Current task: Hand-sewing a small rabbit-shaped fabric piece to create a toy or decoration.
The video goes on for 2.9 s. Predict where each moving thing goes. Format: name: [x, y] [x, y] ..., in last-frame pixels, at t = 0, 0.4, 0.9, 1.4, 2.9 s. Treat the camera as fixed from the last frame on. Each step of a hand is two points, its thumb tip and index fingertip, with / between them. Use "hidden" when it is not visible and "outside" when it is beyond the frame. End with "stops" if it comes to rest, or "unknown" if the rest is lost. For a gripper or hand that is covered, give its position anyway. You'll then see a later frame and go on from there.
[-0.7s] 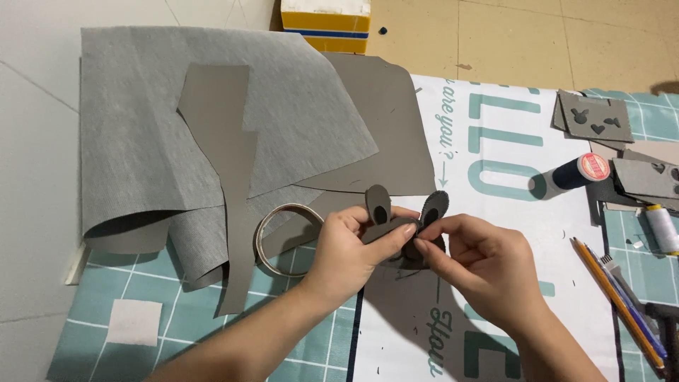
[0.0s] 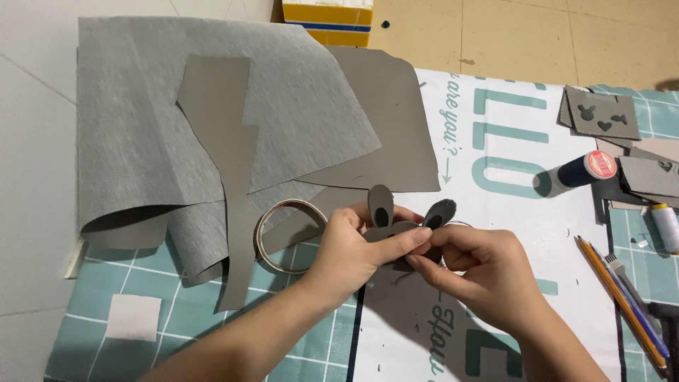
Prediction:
gray fabric rabbit piece: [406, 236] [414, 245] [415, 246] [414, 246] [413, 231]
right hand: [414, 262]/[425, 266] [446, 228]/[451, 217] [444, 225]/[451, 230] [444, 222]/[448, 230] [428, 234]/[436, 230]

